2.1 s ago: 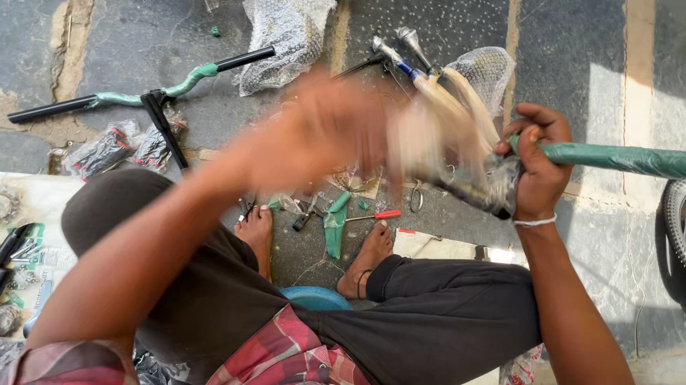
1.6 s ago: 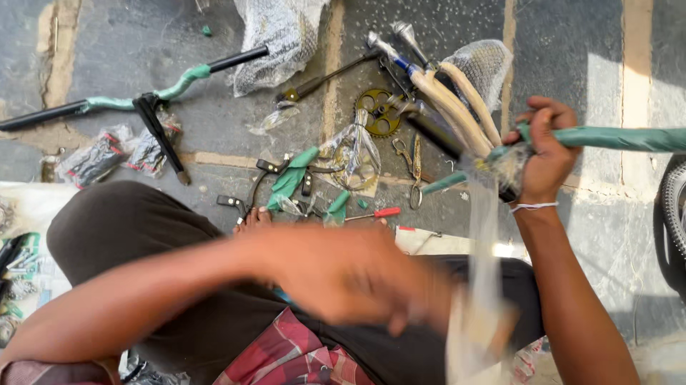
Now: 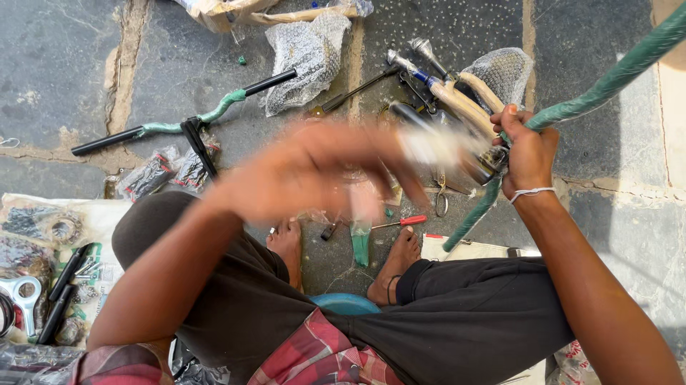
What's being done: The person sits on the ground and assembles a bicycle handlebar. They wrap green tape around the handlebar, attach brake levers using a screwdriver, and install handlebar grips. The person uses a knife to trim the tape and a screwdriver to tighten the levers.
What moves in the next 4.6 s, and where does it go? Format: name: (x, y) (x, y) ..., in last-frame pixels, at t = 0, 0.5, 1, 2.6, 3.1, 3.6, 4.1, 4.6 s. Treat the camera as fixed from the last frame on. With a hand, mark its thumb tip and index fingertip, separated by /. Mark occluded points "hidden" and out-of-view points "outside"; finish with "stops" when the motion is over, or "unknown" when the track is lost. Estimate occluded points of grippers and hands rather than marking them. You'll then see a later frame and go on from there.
green-wrapped handlebar with black stem: (520, 130) (528, 148) (519, 138) (504, 120) (436, 134) (378, 217) (366, 198) (373, 202)
right hand: (511, 107)/(498, 119) (515, 131)/(506, 134) (512, 119)/(498, 123) (507, 94)/(489, 97) (429, 112)/(409, 112) (367, 202)/(359, 195) (365, 229)/(364, 226) (362, 237)/(350, 248)

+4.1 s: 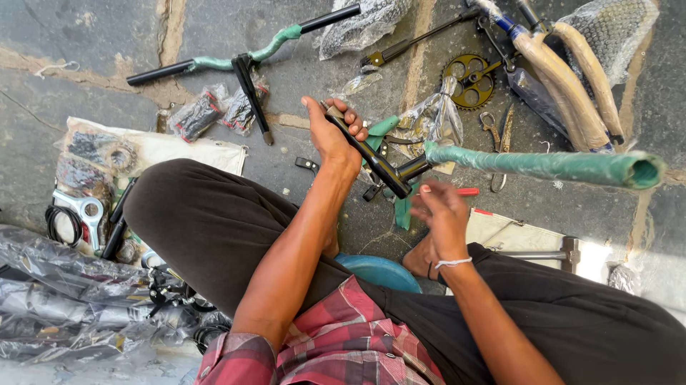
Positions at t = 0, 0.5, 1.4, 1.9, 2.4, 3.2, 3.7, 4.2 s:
green-wrapped handlebar with black stem: (433, 153) (440, 158) (442, 157) (442, 159) (441, 157) (444, 154) (445, 147) (407, 74)
left hand: (304, 97)/(337, 107) (323, 89)/(349, 103) (316, 89)/(349, 104) (316, 88)/(350, 104) (315, 87)/(350, 103) (322, 89)/(354, 101) (333, 90)/(364, 110) (294, 70)/(320, 78)
right hand: (425, 186)/(424, 182) (420, 194)/(405, 204) (419, 198)/(410, 202) (422, 197)/(417, 199) (418, 199)/(415, 198) (417, 199)/(417, 195) (423, 195)/(426, 186) (432, 173)/(439, 177)

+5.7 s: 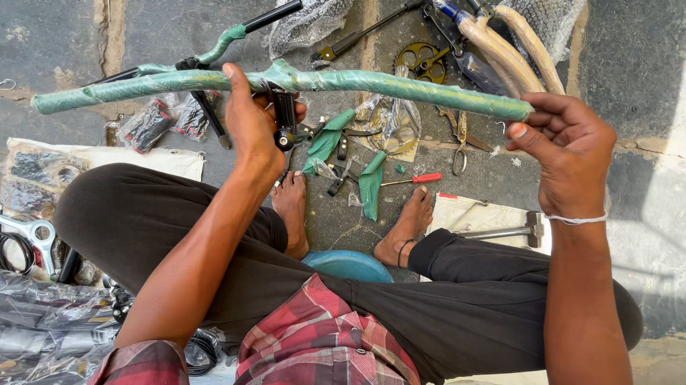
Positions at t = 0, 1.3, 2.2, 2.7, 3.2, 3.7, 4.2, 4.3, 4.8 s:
green-wrapped handlebar with black stem: (279, 79) (273, 82) (257, 75) (248, 90) (238, 105) (219, 104) (247, 101) (249, 97) (255, 83)
left hand: (223, 68)/(268, 85) (216, 64)/(268, 81) (182, 62)/(235, 67) (224, 67)/(244, 80) (203, 73)/(238, 89) (172, 71)/(229, 92) (202, 65)/(252, 91) (210, 63)/(255, 82) (208, 56)/(263, 84)
right hand: (514, 126)/(527, 98) (564, 97)/(566, 101) (498, 146)/(505, 135) (506, 144)/(510, 130) (480, 164)/(474, 158) (519, 187)/(489, 150) (497, 190)/(492, 160) (482, 177)/(479, 150) (509, 130)/(524, 105)

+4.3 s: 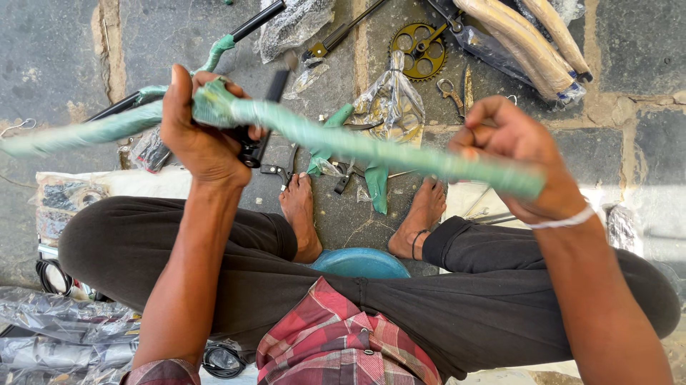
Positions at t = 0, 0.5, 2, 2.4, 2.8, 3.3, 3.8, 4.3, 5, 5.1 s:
green-wrapped handlebar with black stem: (214, 105) (223, 89) (242, 98) (262, 96) (255, 93) (222, 97) (244, 98) (232, 96) (208, 102) (201, 103)
thin strip of clear film: hidden hidden hidden hidden (513, 45) (453, 36) (486, 48) (472, 86) (455, 137) (456, 134)
left hand: (167, 76)/(218, 89) (168, 69)/(233, 89) (201, 80)/(248, 104) (224, 74)/(265, 99) (216, 71)/(258, 95) (182, 77)/(224, 97) (206, 76)/(244, 97) (200, 68)/(234, 89) (164, 76)/(216, 85) (156, 76)/(211, 85)
right hand: (468, 161)/(464, 130) (494, 105)/(509, 74) (478, 86)/(486, 73) (506, 63)/(502, 68) (505, 59)/(495, 66) (477, 81)/(498, 78) (476, 66)/(518, 39) (471, 76)/(475, 75) (456, 112)/(453, 110) (467, 112)/(452, 112)

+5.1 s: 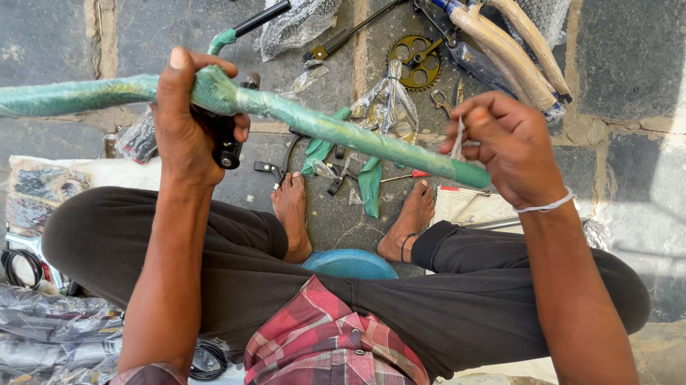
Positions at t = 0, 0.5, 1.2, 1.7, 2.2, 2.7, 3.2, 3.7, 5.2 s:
green-wrapped handlebar with black stem: (215, 92) (234, 92) (270, 101) (248, 93) (275, 112) (201, 78) (233, 110) (276, 97) (252, 93)
thin strip of clear film: (459, 139) (459, 138) (483, 122) (378, 136) (452, 110) hidden hidden hidden hidden
green wrapping piece: hidden hidden hidden (404, 92) (451, 171) (411, 71) (389, 212) (409, 161) (440, 145)
left hand: (175, 61)/(225, 75) (194, 59)/(244, 77) (237, 68)/(277, 82) (219, 72)/(245, 81) (245, 83)/(283, 95) (159, 55)/(214, 71) (207, 77)/(252, 85) (255, 68)/(286, 87) (229, 64)/(258, 87)
right hand: (471, 119)/(455, 118) (453, 150)/(440, 158) (518, 110)/(507, 129) (388, 185)/(385, 195) (494, 107)/(496, 99) (463, 132)/(460, 104) (401, 223)/(399, 215) (437, 138)/(444, 134) (489, 147)/(490, 156)

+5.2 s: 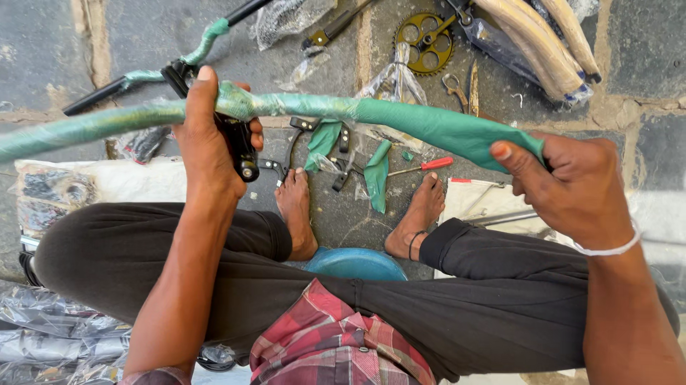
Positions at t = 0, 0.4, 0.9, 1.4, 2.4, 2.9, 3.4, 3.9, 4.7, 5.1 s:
green-wrapped handlebar with black stem: (234, 103) (215, 96) (223, 82) (197, 55) outside outside outside outside outside outside
green wrapping piece: (450, 130) (416, 156) (422, 30) outside (398, 144) stops
left hand: (207, 72)/(244, 91) (178, 69)/(239, 81) (172, 63)/(224, 63) (138, 24)/(210, 37) outside outside outside outside outside outside
right hand: (497, 151)/(499, 159) (463, 166)/(463, 179) (379, 148)/(432, 79) (413, 69)/outside (314, 184)/(320, 154) outside outside outside outside outside

